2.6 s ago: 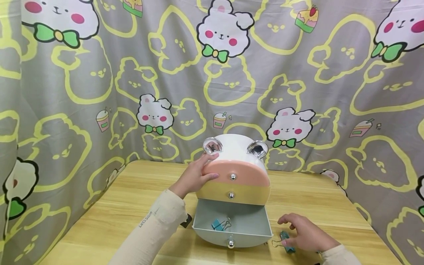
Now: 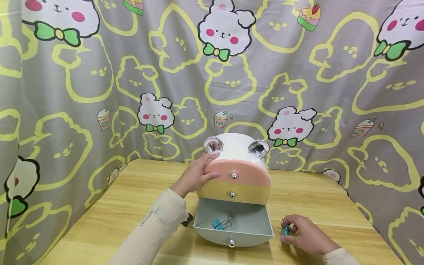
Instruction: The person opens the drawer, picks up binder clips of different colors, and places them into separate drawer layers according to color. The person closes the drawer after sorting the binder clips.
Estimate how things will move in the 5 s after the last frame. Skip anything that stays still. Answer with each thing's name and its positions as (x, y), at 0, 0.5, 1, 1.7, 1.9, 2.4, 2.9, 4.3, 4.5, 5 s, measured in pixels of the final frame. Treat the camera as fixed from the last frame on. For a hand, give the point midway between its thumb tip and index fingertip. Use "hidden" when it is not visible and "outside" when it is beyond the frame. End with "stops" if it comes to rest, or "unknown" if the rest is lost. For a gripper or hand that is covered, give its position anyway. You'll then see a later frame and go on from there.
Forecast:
large teal binder clip: (286, 230) (285, 227) (284, 226) (284, 223) (284, 223) (283, 221) (285, 220) (279, 215) (278, 215) (274, 215)
right hand: (282, 236) (281, 232) (281, 230) (280, 228) (280, 227) (280, 225) (281, 223) (277, 218) (275, 218) (271, 219)

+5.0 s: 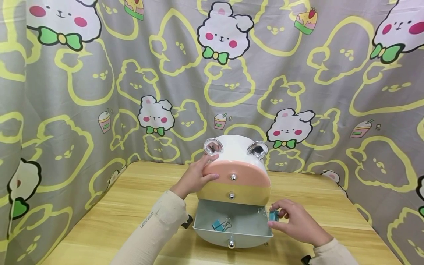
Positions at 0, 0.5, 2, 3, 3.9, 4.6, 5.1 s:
large teal binder clip: (273, 216) (269, 217) (263, 217) (232, 224) stops
right hand: (270, 220) (267, 221) (260, 220) (272, 219) (293, 232) (306, 248) (312, 254)

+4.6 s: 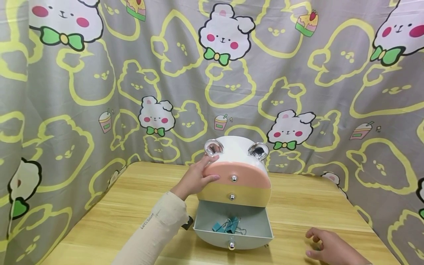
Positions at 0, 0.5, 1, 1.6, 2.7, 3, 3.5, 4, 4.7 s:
small teal binder clip: hidden (318, 250) (315, 250) (312, 247) (297, 231) (295, 228) (291, 223) (283, 219) (275, 216)
right hand: (307, 249) (313, 255) (313, 253) (309, 249) (294, 232) (291, 229) (286, 224) (280, 219) (272, 216)

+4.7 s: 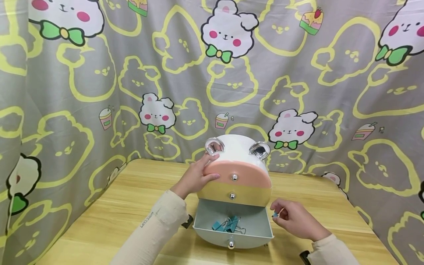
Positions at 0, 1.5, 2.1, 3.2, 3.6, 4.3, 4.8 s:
small teal binder clip: (276, 216) (263, 211) (240, 224) stops
small teal binder clip: (266, 244) (266, 244) (266, 244) hidden hidden hidden (275, 226)
right hand: (272, 216) (262, 213) (269, 215) (258, 242) (266, 245) (273, 239) (274, 230)

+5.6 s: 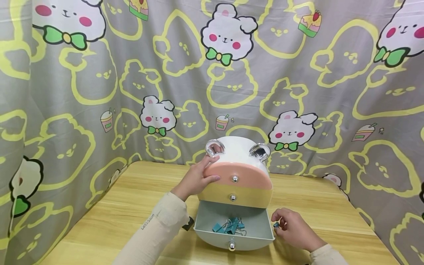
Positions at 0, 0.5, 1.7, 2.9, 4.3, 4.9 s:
small teal binder clip: (276, 225) (276, 222) (272, 217) (264, 215) (244, 228) (244, 228)
left hand: (220, 169) (220, 169) (220, 169) (220, 169) (198, 197) (199, 210)
right hand: (276, 227) (275, 226) (271, 221) (263, 219) (274, 213) (272, 219)

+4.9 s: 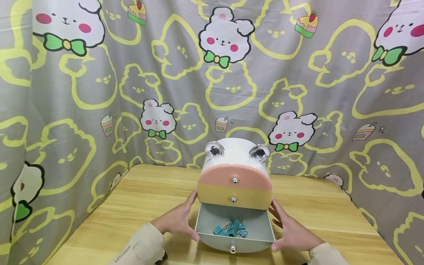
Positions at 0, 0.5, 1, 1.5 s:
gray-green drawer with silver knob: (234, 234) (234, 224) (233, 215) (232, 213)
left hand: (199, 212) (202, 207) (204, 205) (203, 202)
right hand: (272, 221) (268, 214) (265, 207) (266, 207)

